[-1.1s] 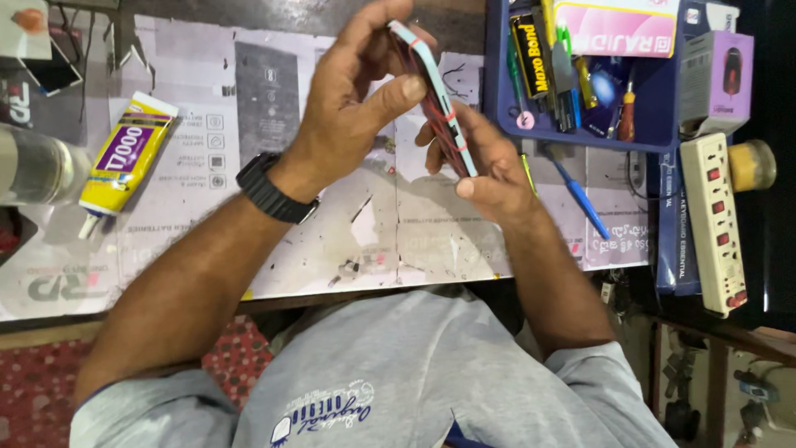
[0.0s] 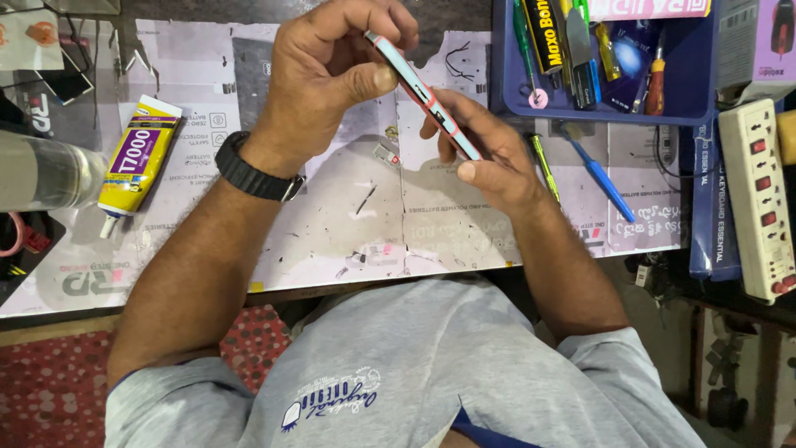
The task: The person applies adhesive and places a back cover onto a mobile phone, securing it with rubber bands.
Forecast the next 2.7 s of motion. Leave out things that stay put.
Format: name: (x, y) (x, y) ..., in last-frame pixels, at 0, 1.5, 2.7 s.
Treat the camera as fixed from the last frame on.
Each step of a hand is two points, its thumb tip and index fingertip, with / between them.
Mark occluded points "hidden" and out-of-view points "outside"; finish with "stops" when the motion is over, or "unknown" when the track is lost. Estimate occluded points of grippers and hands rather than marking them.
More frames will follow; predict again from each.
light blue phone with red rubber bands: (424, 97) (412, 103) (470, 118)
left hand: (399, 84)/(392, 46) (409, 86)/(398, 44) (450, 144)/(460, 97)
right hand: (465, 174)/(431, 94) (458, 170)/(416, 109) (452, 127)/(445, 98)

